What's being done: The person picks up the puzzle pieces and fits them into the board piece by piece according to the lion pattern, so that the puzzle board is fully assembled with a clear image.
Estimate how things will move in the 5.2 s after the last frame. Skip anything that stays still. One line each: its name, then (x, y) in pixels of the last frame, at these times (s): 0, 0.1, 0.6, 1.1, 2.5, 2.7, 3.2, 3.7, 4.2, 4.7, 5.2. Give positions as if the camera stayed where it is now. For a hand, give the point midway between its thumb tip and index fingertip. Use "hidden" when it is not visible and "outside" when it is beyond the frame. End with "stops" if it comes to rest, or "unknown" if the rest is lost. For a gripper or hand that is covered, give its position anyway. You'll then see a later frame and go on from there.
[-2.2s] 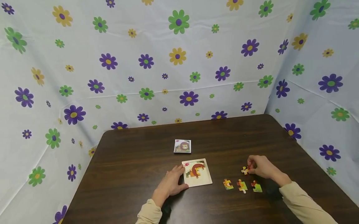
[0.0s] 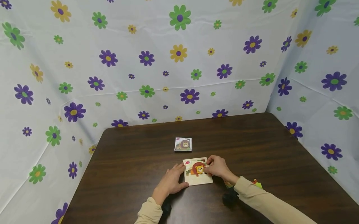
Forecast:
orange and green lion cub puzzle piece: (228, 185) (228, 185) (228, 185) (228, 185) (228, 185) (228, 185) (228, 185) (228, 182) (225, 179) (223, 172) (211, 161)
right hand: (205, 169) (205, 169) (200, 171) (200, 172) (205, 172) (206, 170) (224, 179) (229, 184) (226, 181) (223, 171) (212, 161)

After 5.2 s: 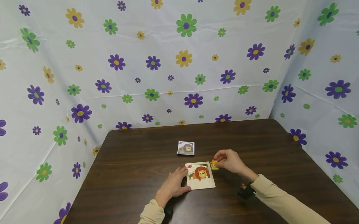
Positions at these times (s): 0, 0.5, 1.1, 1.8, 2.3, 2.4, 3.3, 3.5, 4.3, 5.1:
orange and green lion cub puzzle piece: (214, 165) (203, 172) (193, 180) stops
right hand: (215, 164) (203, 171) (195, 181) (195, 181) (194, 181) (194, 181) (194, 178) (195, 177) (194, 177) (199, 175)

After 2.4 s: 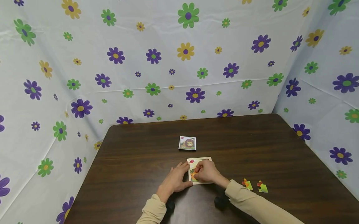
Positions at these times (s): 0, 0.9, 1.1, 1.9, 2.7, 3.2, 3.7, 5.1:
right hand: (196, 177) (196, 174) (197, 173) (196, 173) (201, 171) (199, 171) (192, 180) (194, 181)

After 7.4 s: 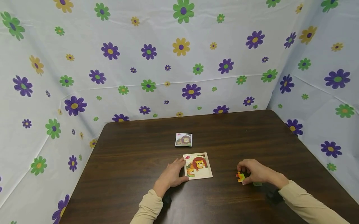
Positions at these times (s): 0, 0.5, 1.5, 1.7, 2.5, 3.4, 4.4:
orange, red and green edge puzzle piece: (241, 177) (233, 171) (209, 163) (205, 164) (195, 168) (198, 169) (198, 171)
right hand: (241, 180) (234, 172) (208, 162) (203, 163) (195, 167) (198, 166) (201, 171)

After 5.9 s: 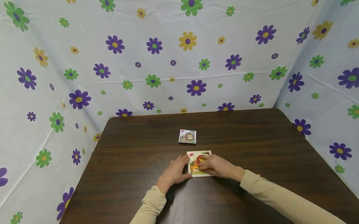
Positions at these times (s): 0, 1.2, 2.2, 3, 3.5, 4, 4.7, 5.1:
green and red corner puzzle piece: (262, 181) (262, 181) (262, 182) (260, 174) (250, 167) (234, 161) (212, 166) (211, 169)
right hand: (201, 173) (223, 166) (262, 181) (258, 176) (249, 167) (236, 162) (213, 164) (213, 168)

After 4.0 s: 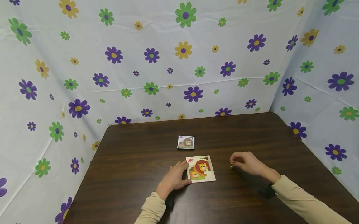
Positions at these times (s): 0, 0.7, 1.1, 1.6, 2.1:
green and red corner puzzle piece: (232, 164) (210, 169) (209, 173) (208, 174) hidden
right hand: (233, 165) (211, 168) (211, 172) (210, 173) unknown

